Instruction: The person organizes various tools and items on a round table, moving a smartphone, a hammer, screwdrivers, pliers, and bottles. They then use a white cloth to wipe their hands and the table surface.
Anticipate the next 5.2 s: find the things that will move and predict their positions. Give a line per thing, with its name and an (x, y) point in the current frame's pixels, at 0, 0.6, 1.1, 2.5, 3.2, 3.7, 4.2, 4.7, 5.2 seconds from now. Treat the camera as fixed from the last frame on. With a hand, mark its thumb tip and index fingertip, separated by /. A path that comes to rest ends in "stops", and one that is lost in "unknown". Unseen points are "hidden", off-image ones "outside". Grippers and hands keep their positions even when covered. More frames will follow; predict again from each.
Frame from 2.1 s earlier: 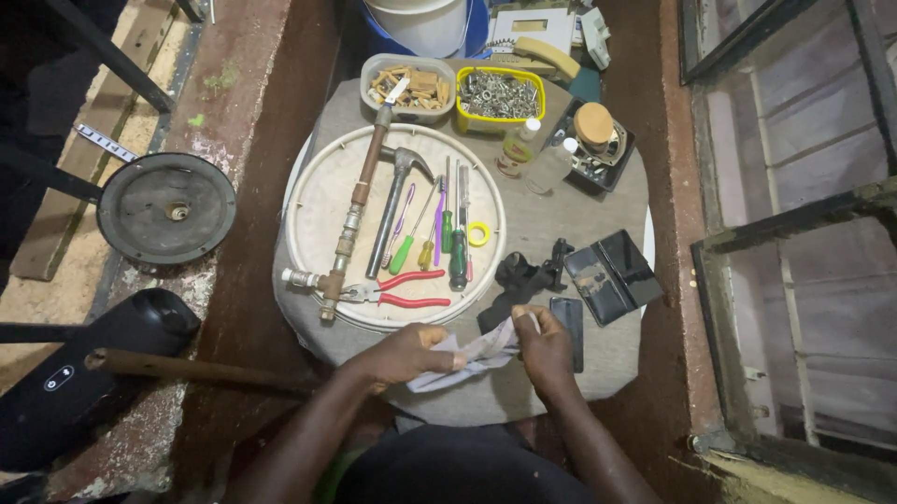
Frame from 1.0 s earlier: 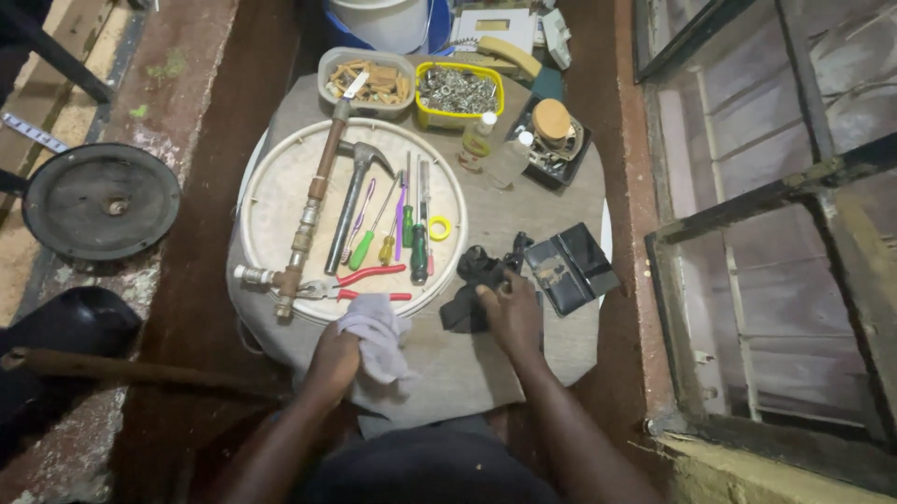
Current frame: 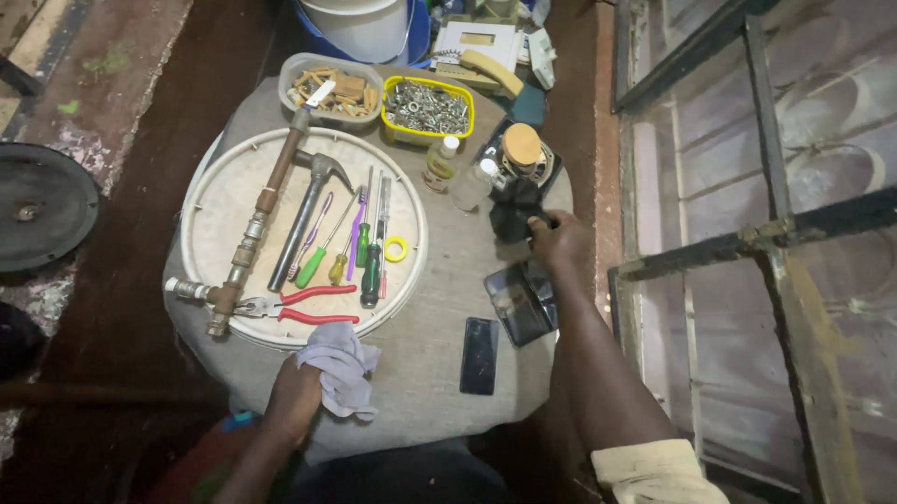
pale grey-white cloth: (341, 368) (349, 357) (403, 321) (365, 360) (378, 355) stops
black strap with mount: (517, 211) (510, 239) stops
wooden-handled broom with blue head: (98, 396) (98, 396) (98, 396) (82, 387) outside outside outside outside outside
left hand: (320, 356)/(340, 351) (335, 348)/(350, 325) (354, 367)/(360, 356) (132, 387)/(128, 406) (311, 498)/(307, 481) outside/(328, 500) outside/(298, 482) outside/(286, 467) (289, 467)/(294, 430)
right hand: (532, 219)/(533, 220) (462, 247)/(469, 232) (403, 323)/(411, 316) (333, 355)/(335, 343) outside outside outside outside (453, 434)/(460, 425)

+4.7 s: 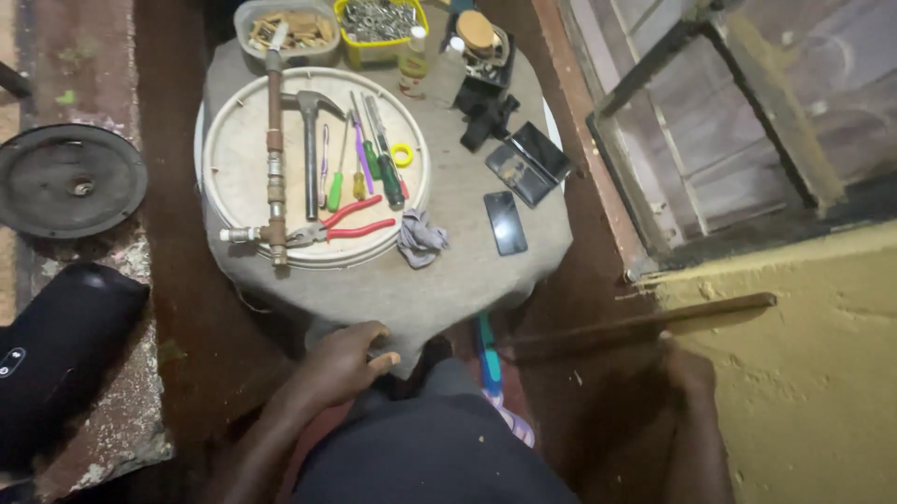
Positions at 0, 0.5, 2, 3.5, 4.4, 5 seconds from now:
pale grey-white cloth: (421, 238) (421, 238) (421, 238) (421, 238) (416, 231) (379, 220)
left hand: (397, 358)/(389, 334) (391, 334)/(381, 311) (302, 245)/(286, 239) (384, 241)/(379, 231) (409, 250)/(403, 247) (368, 193)/(373, 209)
right hand: (660, 356)/(661, 354) (507, 278)/(509, 275) (448, 261)/(449, 263) (492, 248)/(499, 256) (424, 249)/(433, 256) (418, 264)/(413, 260)

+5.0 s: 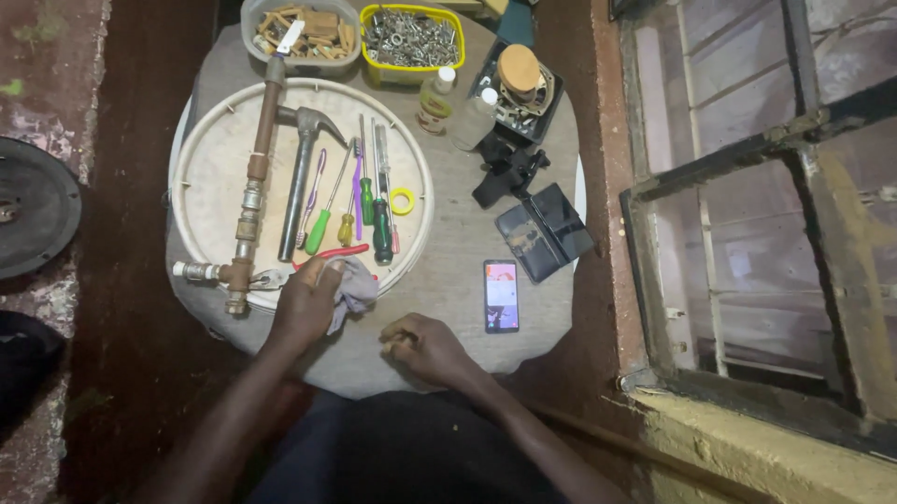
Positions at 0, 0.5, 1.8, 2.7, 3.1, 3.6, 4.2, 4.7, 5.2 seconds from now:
pale grey-white cloth: (353, 290) (344, 242) (330, 237) stops
left hand: (342, 266)/(347, 278) (333, 270)/(342, 252) (283, 323)/(296, 310) (274, 334)/(289, 318) (276, 340)/(289, 324) (291, 339)/(304, 329) (303, 320)/(314, 307) (291, 343)/(302, 327) (212, 500)/(214, 476)
right hand: (387, 345)/(384, 334) (393, 335)/(386, 326) (369, 344)/(370, 340) (362, 354)/(365, 346) (348, 359)/(354, 354) (359, 356)/(363, 353) (380, 353)/(381, 351) (354, 363)/(351, 360) (268, 441)/(263, 436)

